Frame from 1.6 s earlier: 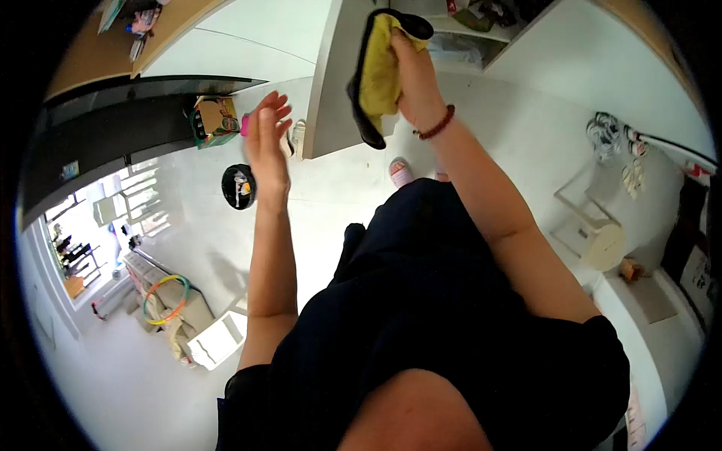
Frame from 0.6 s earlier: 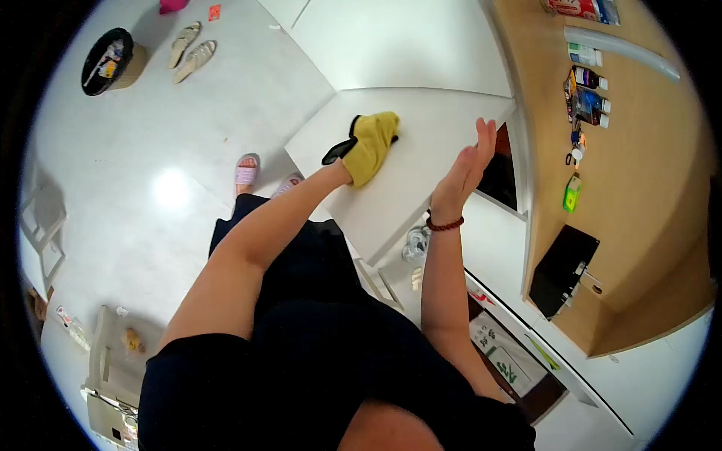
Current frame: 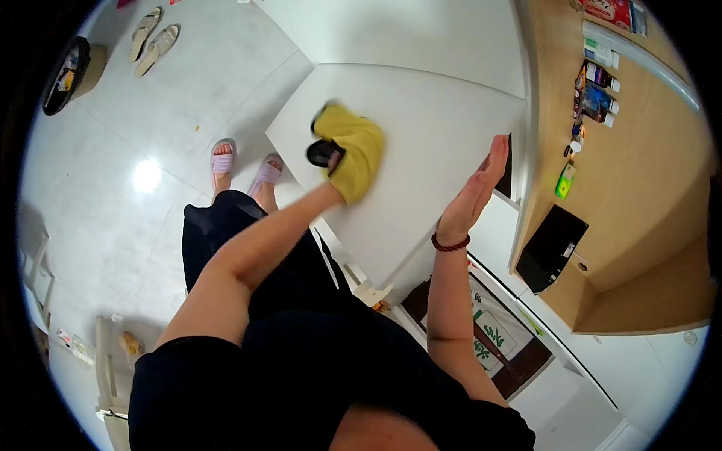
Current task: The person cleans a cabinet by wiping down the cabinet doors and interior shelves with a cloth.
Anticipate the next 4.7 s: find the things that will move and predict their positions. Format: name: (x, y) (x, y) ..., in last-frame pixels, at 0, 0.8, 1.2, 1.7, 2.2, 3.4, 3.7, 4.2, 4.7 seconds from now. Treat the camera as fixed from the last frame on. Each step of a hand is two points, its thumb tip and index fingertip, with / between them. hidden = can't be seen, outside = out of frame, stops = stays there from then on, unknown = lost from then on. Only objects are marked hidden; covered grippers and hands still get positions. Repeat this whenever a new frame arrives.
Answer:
yellow and gray cleaning cloth: (350, 151) (468, 109) (401, 184) (366, 186) (383, 177) (416, 193) (394, 206) (413, 208) (462, 191)
white cabinet door: (400, 158) (362, 152) (357, 145) (366, 145) (375, 137) (405, 187) (404, 216) (410, 209) (467, 231)
left hand: (378, 145)/(374, 122) (445, 137)/(455, 102) (397, 195)/(401, 164) (371, 184)/(363, 167) (388, 179)/(380, 160) (418, 210)/(432, 194) (407, 243)/(420, 224) (410, 234)/(422, 215) (453, 208)/(456, 188)
right hand: (488, 174)/(502, 139) (488, 172)/(500, 141) (470, 173)/(493, 144) (464, 173)/(494, 148) (463, 172)/(497, 149) (492, 198)/(505, 157) (492, 209)/(512, 172) (499, 201)/(511, 162) (507, 262)/(506, 223)

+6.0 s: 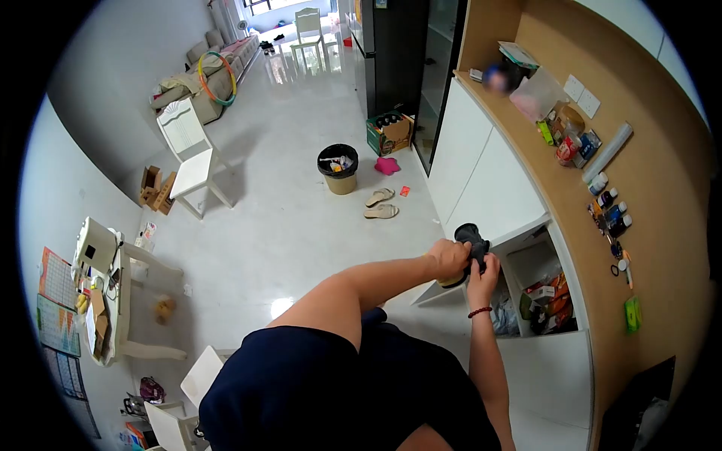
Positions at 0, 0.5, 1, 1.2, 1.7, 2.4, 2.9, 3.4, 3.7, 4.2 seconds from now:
yellow and gray cleaning cloth: (469, 250) (502, 313) (502, 254) (526, 236) (505, 260) (539, 223) (542, 221) (536, 227) (544, 234) (540, 233)
white cabinet door: (479, 262) (505, 277) (502, 252) (501, 247) (504, 249) (507, 256) (505, 252) (504, 230) (507, 224) (506, 231)
left hand: (469, 264)/(462, 252) (462, 285)/(467, 257) (466, 270)/(486, 252) (464, 257)/(483, 241) (475, 254)/(489, 233) (481, 251)/(492, 231) (480, 252)/(489, 231) (476, 235)/(488, 220) stops
right hand: (475, 262)/(482, 258) (514, 315)/(513, 299) (495, 247)/(509, 246) (527, 223)/(534, 227) (516, 248)/(511, 256) (542, 217)/(548, 216) (539, 220)/(546, 218) (546, 223)/(546, 233) (548, 231)/(555, 233) (548, 229)/(554, 228)

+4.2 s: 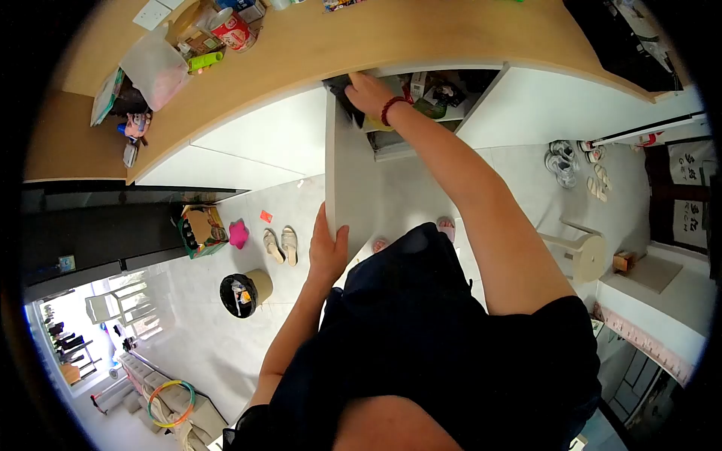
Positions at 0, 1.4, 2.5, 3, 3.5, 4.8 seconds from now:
yellow and gray cleaning cloth: (352, 99) (421, 91) (362, 194) (359, 210) (366, 216) (352, 249)
white cabinet door: (350, 175) (384, 172) (378, 172) (357, 191) stops
left hand: (343, 228)/(326, 202) (387, 219)/(362, 197) (328, 223)/(335, 224) (313, 223)/(327, 222) stops
right hand: (350, 87)/(348, 74) (424, 87)/(416, 66) (357, 206)/(352, 195) (356, 211)/(356, 198) (347, 234)/(345, 216) (337, 251)/(336, 236)

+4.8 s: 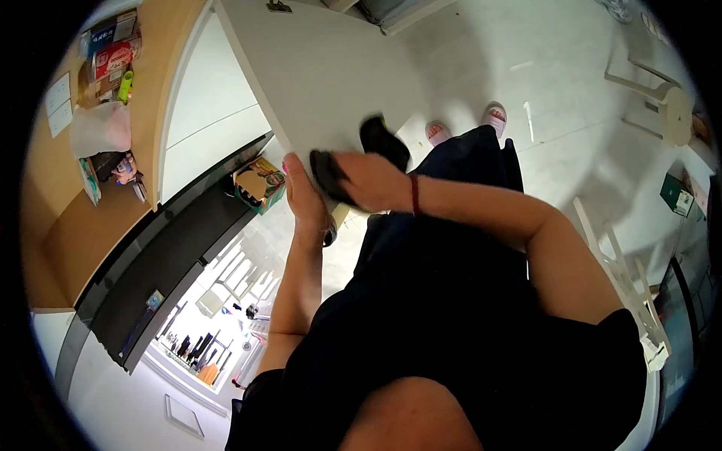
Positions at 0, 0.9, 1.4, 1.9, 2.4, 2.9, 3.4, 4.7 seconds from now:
yellow and gray cleaning cloth: (357, 163) (329, 145) (339, 161) (334, 141) (304, 106) (327, 76) (336, 90) (306, 83)
left hand: (283, 156)/(310, 141) (287, 158)/(309, 143) (287, 161)/(308, 144) (286, 165)/(299, 148) (281, 159)/(304, 143) (282, 163)/(307, 147) (281, 160)/(301, 145) (287, 141)/(262, 115)
right hand: (334, 175)/(329, 156) (312, 151)/(319, 133) (312, 156)/(320, 133) (295, 134)/(300, 102) (280, 91)/(292, 58) (301, 62)/(315, 49) (307, 90)/(326, 67) (281, 100)/(277, 68)

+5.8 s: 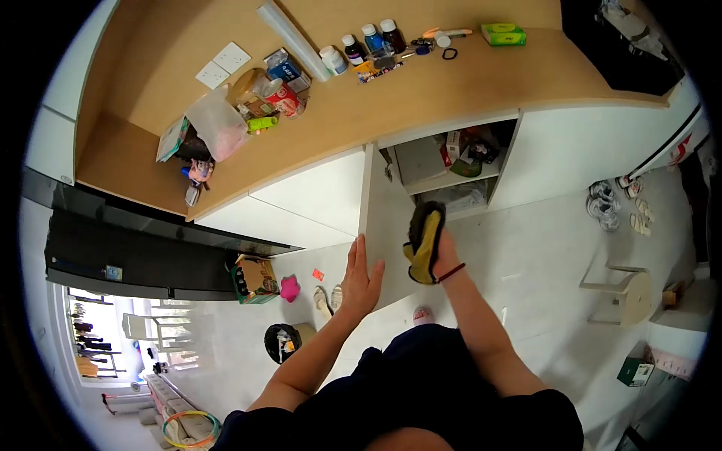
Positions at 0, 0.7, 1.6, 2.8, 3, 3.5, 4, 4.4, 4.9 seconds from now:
yellow and gray cleaning cloth: (424, 241) (388, 299) (415, 223) (416, 280) (404, 283) (406, 269) (419, 256) (423, 235) (423, 249)
white cabinet door: (389, 225) (383, 219) (409, 232) (377, 259) (375, 261) (365, 257) (355, 252) (381, 257) (384, 265)
left hand: (382, 263)/(360, 237) (379, 264)/(357, 236) (383, 260)/(367, 236) (396, 301)/(392, 292) (391, 303)/(389, 296) (388, 308)/(382, 298) (382, 311)/(373, 309) (378, 308)/(362, 299) (386, 317)/(365, 310)
right hand: (433, 218)/(418, 220) (374, 284)/(370, 269) (392, 223)/(399, 207) (410, 283)/(409, 274) (400, 290)/(401, 273) (395, 281)/(398, 258) (413, 249)/(415, 240) (413, 233)/(415, 225) (414, 241)/(418, 236)

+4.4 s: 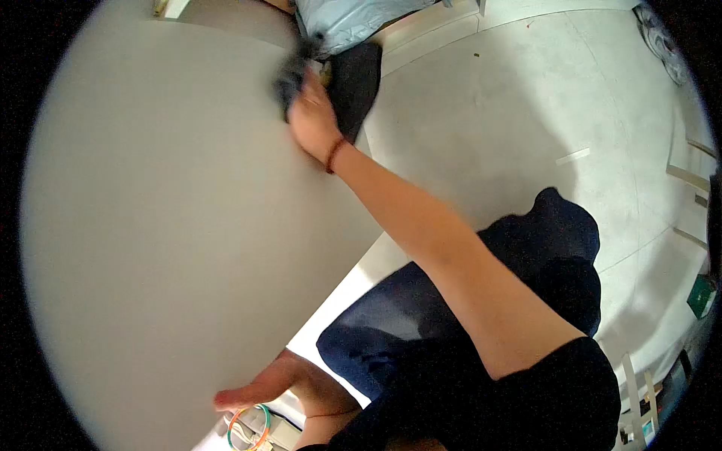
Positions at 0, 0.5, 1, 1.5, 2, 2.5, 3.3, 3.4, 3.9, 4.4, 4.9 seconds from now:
yellow and gray cleaning cloth: (329, 88) (371, 125) (389, 192) (353, 157) (277, 225) (229, 310) (142, 426) (177, 401) (159, 435) outside hidden
white cabinet door: (203, 209) (228, 225) (264, 193) (195, 250) (144, 290) (120, 282) (50, 244) (53, 253) (58, 223) hidden hidden
left hand: (215, 393)/(194, 354) (234, 425)/(203, 388) (246, 331)/(220, 293) (240, 311)/(234, 298) (224, 345)/(231, 312) (229, 345)/(225, 301) (233, 331)/(208, 319) (232, 334)/(208, 325) (239, 318)/(217, 299) (216, 426)/(192, 394) unknown
right hand: (291, 95)/(295, 71) (342, 115)/(349, 101) (371, 184)/(371, 172) (322, 178)/(312, 150) (281, 224)/(254, 206) (246, 319)/(193, 308) (172, 419)/(103, 433) (202, 393)/(124, 398) unknown

